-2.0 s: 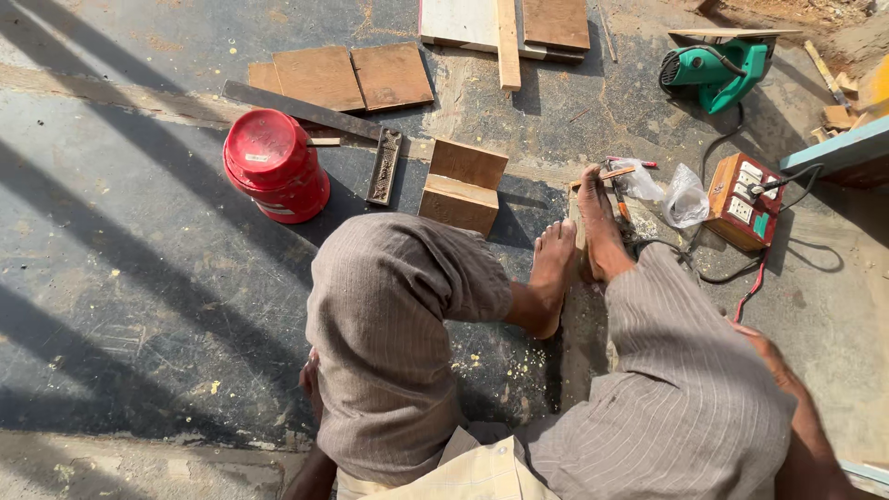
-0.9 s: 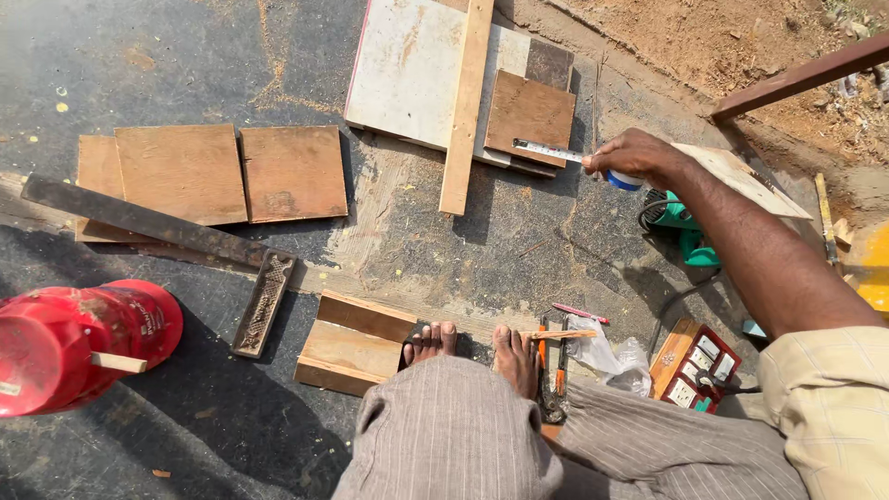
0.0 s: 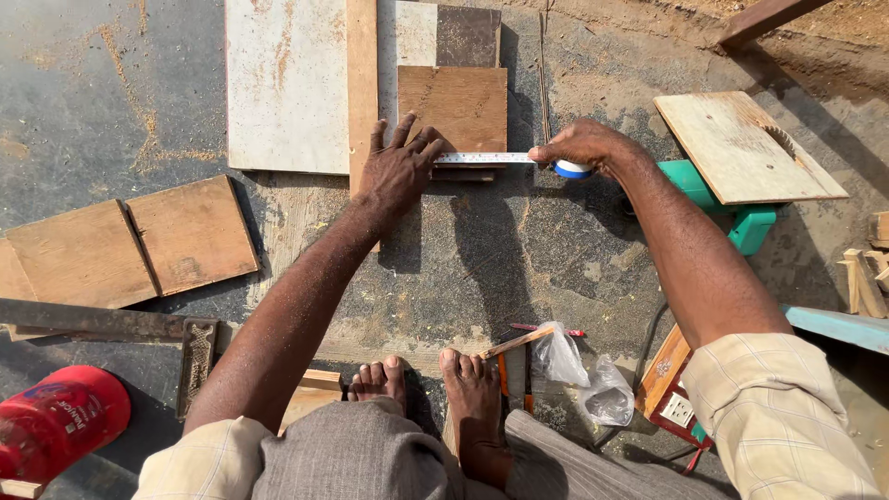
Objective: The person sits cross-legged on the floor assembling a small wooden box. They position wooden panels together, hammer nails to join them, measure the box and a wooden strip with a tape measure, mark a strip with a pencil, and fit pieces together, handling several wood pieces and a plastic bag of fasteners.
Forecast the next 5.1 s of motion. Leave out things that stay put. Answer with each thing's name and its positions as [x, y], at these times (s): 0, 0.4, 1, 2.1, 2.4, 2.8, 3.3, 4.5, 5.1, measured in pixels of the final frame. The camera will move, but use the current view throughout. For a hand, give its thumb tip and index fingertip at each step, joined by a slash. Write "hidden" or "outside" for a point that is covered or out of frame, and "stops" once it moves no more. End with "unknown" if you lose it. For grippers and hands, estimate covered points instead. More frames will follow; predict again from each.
blue and white tape measure: [571, 168] [569, 170] [545, 149] [540, 211] [559, 190] [600, 205] [561, 181] [557, 181] [514, 233]
brown plywood square with writing: [453, 111] [453, 111] [431, 110] [253, 36] stops
plywood square with one pale face: [192, 233] [192, 233] [192, 233] [191, 236] [303, 184] [437, 152] [437, 146] [436, 138] [444, 126]
left hand: [426, 164]/[444, 141] [427, 161]/[441, 140] [407, 130]/[400, 130] [199, 224]/[181, 180] [285, 109]/[285, 112] [429, 90]/[429, 61] [409, 207]/[403, 154] [413, 207]/[396, 141] [446, 196]/[422, 164]
right hand: [521, 159]/[536, 160] [522, 159]/[538, 159] [519, 109]/[514, 122] [522, 175]/[512, 194] [540, 148]/[527, 165] [571, 175]/[569, 190] [517, 167]/[532, 174] [519, 167]/[531, 173] [502, 196]/[498, 215]

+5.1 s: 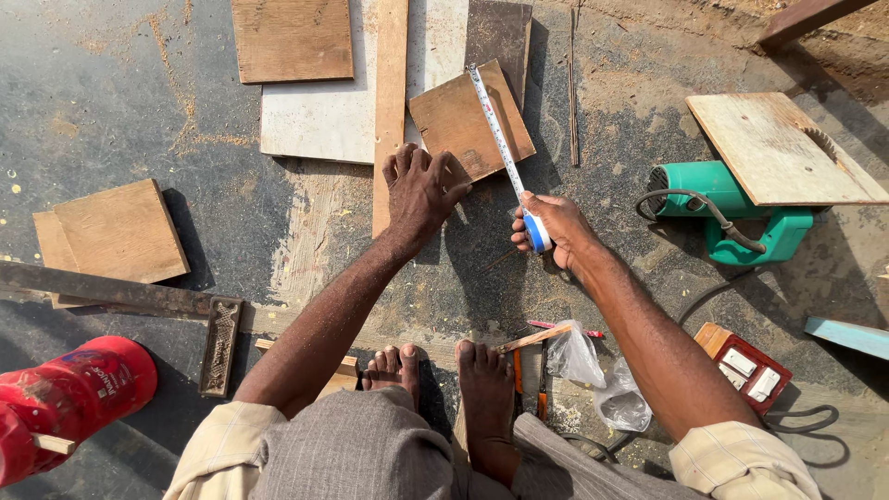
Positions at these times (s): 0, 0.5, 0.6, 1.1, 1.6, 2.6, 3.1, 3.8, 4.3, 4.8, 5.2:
blue and white tape measure: [536, 232] [542, 225] [542, 226] [543, 225] [552, 216] [551, 202] [578, 198] [496, 260] [425, 174] [417, 140] [418, 145]
plywood square with one pale face: [471, 122] [472, 123] [473, 122] [472, 122] [474, 121] [527, 147] [495, 118] [483, 102] stops
left hand: [469, 193]/[447, 159] [469, 192]/[446, 157] [469, 192]/[446, 157] [469, 192]/[447, 158] [470, 188]/[451, 156] [501, 177]/[501, 151] [484, 177]/[497, 149] [500, 211]/[501, 224] [435, 168]/[434, 175] [430, 130]/[426, 145] [428, 140]/[431, 149]
right hand: [526, 194]/[521, 213] [532, 191]/[527, 210] [532, 190]/[527, 210] [531, 190]/[527, 210] [543, 179]/[536, 199] [566, 157]/[543, 169] [593, 154]/[573, 164] [506, 224]/[495, 236] [529, 160]/[534, 152] [559, 160]/[557, 156] [553, 203]/[550, 201]

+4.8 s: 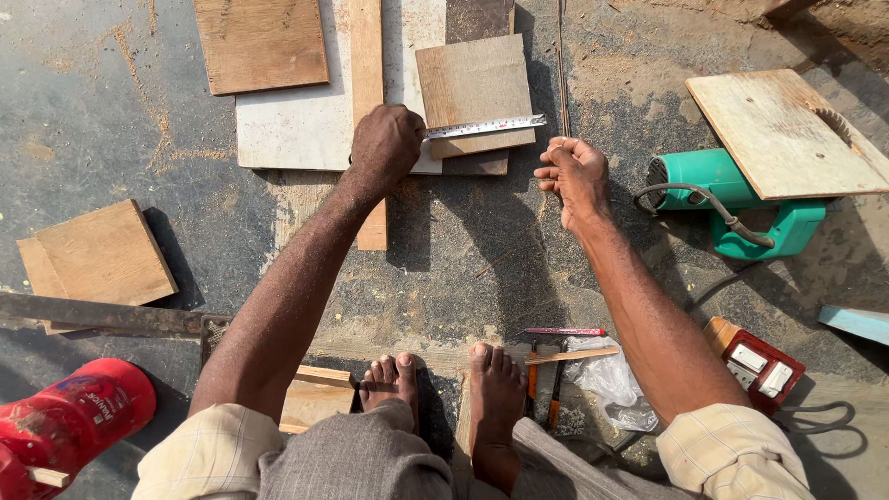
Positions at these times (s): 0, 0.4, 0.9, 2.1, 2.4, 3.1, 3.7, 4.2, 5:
blue and white tape measure: [404, 136] [406, 141] [406, 141] [408, 144] [409, 145] [413, 143] [412, 142] [411, 142] [431, 137]
plywood square with one pale face: [475, 96] [475, 96] [475, 96] [475, 96] [475, 96] [475, 96] [475, 96] [475, 96] [502, 98]
red and pink pen: [567, 331] [567, 331] [559, 328] [557, 155] [542, 117] [509, 142] [508, 141] [506, 139] [588, 161]
left hand: [418, 126]/[415, 141] [416, 135]/[420, 145] [417, 135]/[415, 151] [414, 135]/[419, 154] [418, 138]/[420, 154] [420, 140]/[419, 151] [419, 138]/[419, 149] [419, 138]/[419, 150] [441, 127]/[437, 139]
right hand: [554, 149]/[552, 144] [548, 195]/[546, 193] [586, 344]/[583, 342] [561, 152]/[606, 88] [526, 132]/[518, 136] [484, 142]/[487, 136] [485, 143]/[487, 138] [484, 140]/[486, 138] [556, 151]/[570, 131]

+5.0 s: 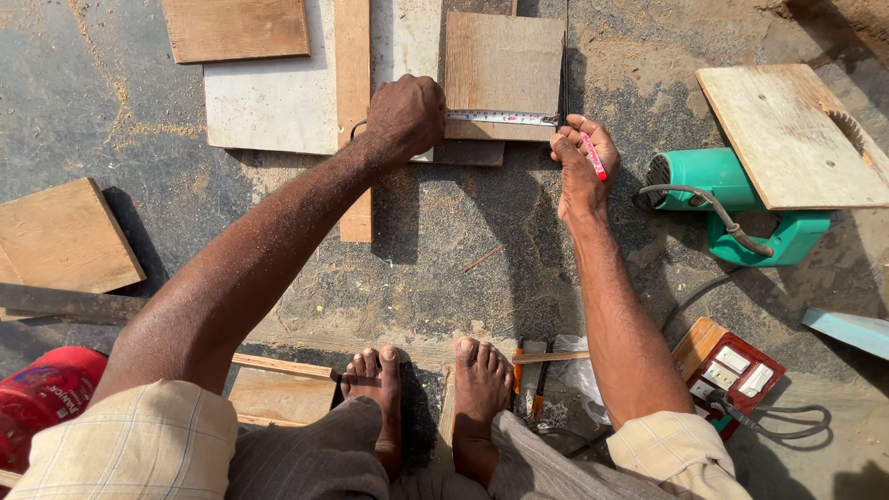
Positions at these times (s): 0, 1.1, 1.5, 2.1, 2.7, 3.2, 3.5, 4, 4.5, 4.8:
blue and white tape measure: [424, 114] [424, 32] [425, 39] [423, 43] [423, 45] [424, 45] [424, 46] [428, 35] [356, 350] [356, 350]
red and pink pen: [590, 153] [586, 165] [587, 167] [557, 54] [544, 50] [545, 49] [545, 49] [631, 133] [587, 254] [587, 254]
left hand: [435, 104]/[430, 117] [434, 26]/[435, 21] [430, 35]/[432, 30] [434, 48]/[431, 53] [439, 52]/[436, 47] [441, 54]/[438, 45] [438, 55]/[436, 48] [454, 47]/[453, 45] [394, 214]/[387, 185] [372, 101]/[327, 28]
right hand: [555, 136]/[571, 116] [553, 152]/[567, 131] [553, 154]/[569, 132] [514, 63]/[515, 56] [511, 57]/[513, 51] [509, 59]/[512, 53] [509, 58]/[511, 53] [602, 141]/[588, 157] [533, 106]/[572, 81] [534, 117]/[568, 81]

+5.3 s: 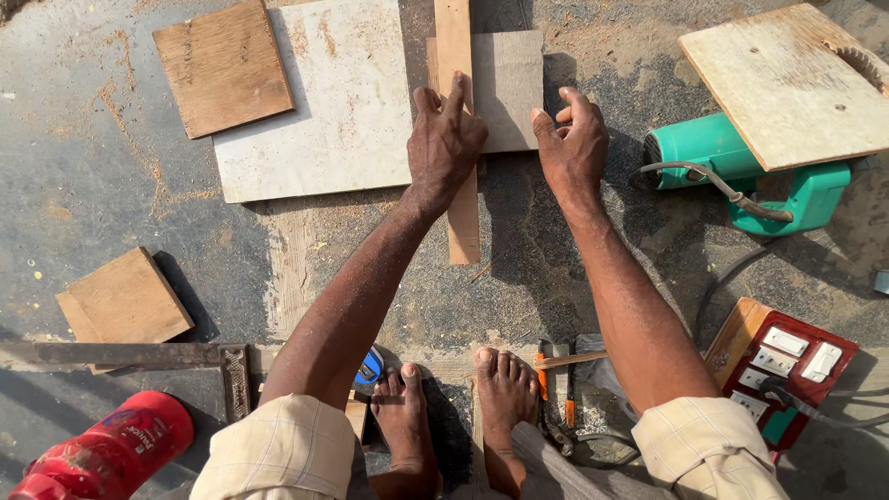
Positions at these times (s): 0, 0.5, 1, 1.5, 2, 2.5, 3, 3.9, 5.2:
long flat wooden strip: [458, 111] [460, 111] [464, 120] [467, 120] [469, 120] [470, 119] [470, 121] [469, 128] [467, 117]
left hand: [475, 119]/[454, 76] [465, 80]/[440, 37] [479, 69]/[446, 19] [478, 74]/[448, 24] [472, 71]/[448, 25] [475, 71]/[451, 24] [464, 70]/[449, 25] [464, 94]/[453, 58] [461, 121]/[451, 86]
right hand: [527, 119]/[553, 97] [465, 182]/[475, 157] [470, 187]/[479, 163] [474, 188]/[480, 164] [473, 190]/[482, 166] [472, 189]/[480, 163] [472, 188]/[479, 163] [476, 204]/[481, 182] [477, 221]/[477, 200]

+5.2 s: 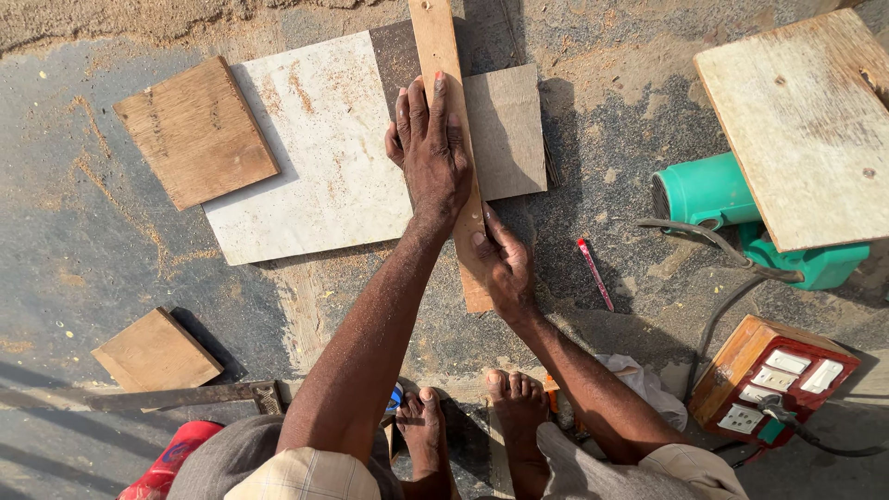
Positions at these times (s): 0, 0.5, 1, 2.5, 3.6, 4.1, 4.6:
long flat wooden strip: [458, 150] [458, 150] [459, 149] [466, 119] [465, 99] [471, 101] [474, 102]
green circular saw with plywood base: [782, 172] [782, 172] [782, 172] [622, 245] [585, 222] [587, 168] [585, 81]
left hand: [453, 120]/[439, 80] [452, 120]/[439, 80] [450, 119]/[438, 80] [463, 120]/[455, 77] [470, 125]/[462, 83] [476, 124]/[466, 79] [482, 124]/[469, 73]
right hand: [477, 235]/[477, 205] [476, 233]/[479, 203] [475, 233]/[479, 202] [628, 315]/[674, 249] [574, 291]/[615, 240] [581, 234]/[615, 177] [578, 128]/[620, 58]

